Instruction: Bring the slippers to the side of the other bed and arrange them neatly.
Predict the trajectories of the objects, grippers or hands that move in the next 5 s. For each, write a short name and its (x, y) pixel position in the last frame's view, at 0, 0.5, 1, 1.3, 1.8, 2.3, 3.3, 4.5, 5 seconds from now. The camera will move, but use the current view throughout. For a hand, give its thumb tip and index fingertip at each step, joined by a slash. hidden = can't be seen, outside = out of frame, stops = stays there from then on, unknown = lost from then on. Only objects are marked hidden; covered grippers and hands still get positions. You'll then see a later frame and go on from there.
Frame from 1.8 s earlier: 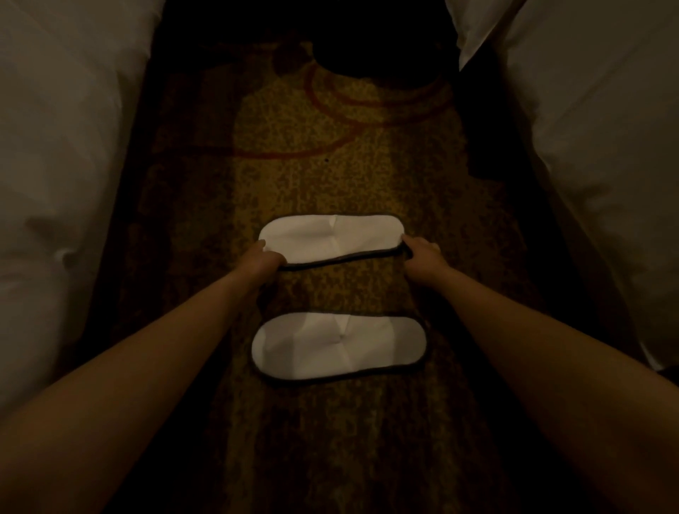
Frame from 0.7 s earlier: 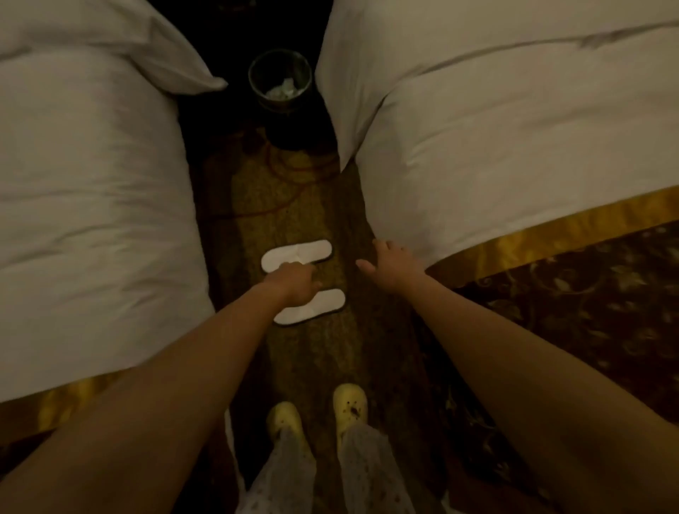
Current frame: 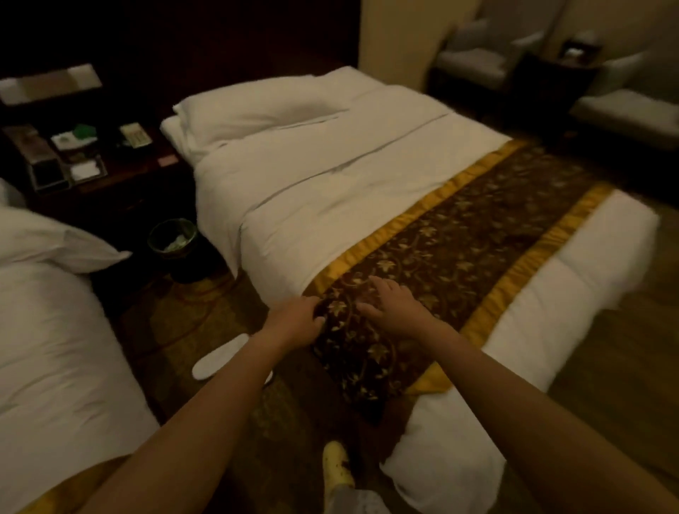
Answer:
left hand: (323, 316)/(319, 300) (616, 365)/(592, 340) outside outside outside outside outside (556, 95)/(546, 104) (536, 104)/(532, 112)
right hand: (357, 304)/(369, 276) outside outside outside outside outside outside (558, 84)/(550, 89) (520, 92)/(511, 97)

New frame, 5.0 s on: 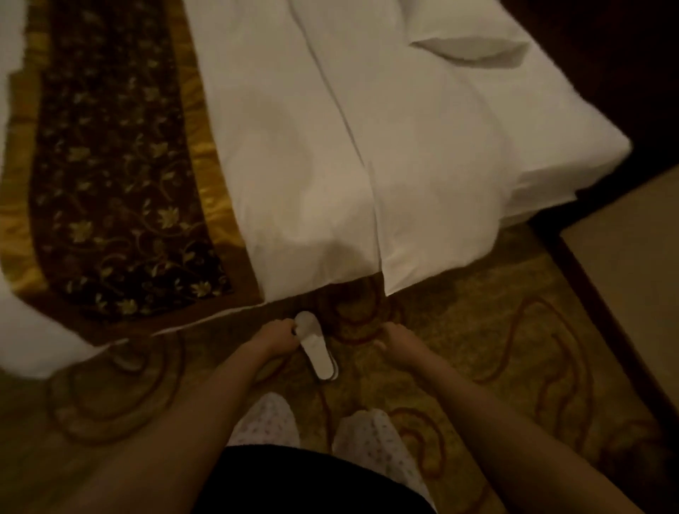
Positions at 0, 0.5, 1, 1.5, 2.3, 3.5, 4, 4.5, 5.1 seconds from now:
white slipper with dark trim: (315, 346) (315, 346) (314, 345) (318, 342) (328, 335) (328, 335) (329, 331) (314, 337) (331, 339)
white slipper with dark trim: hidden (327, 356) (327, 356) (315, 352) (291, 345) (292, 352) stops
left hand: (299, 336)/(293, 331) (307, 356)/(302, 351) (314, 350)/(299, 347) (308, 350)/(301, 346) (282, 349)/(275, 342) (280, 345)/(279, 344) (298, 337)/(293, 325) (295, 324)/(285, 312) (333, 359)/(318, 351)
right hand: (372, 340)/(380, 332) (326, 339)/(332, 331) (313, 348)/(327, 337) (321, 343)/(329, 333) (299, 341)/(301, 334) (295, 346)/(298, 334) (321, 333)/(342, 316) (318, 348)/(315, 320) (341, 331)/(346, 327)

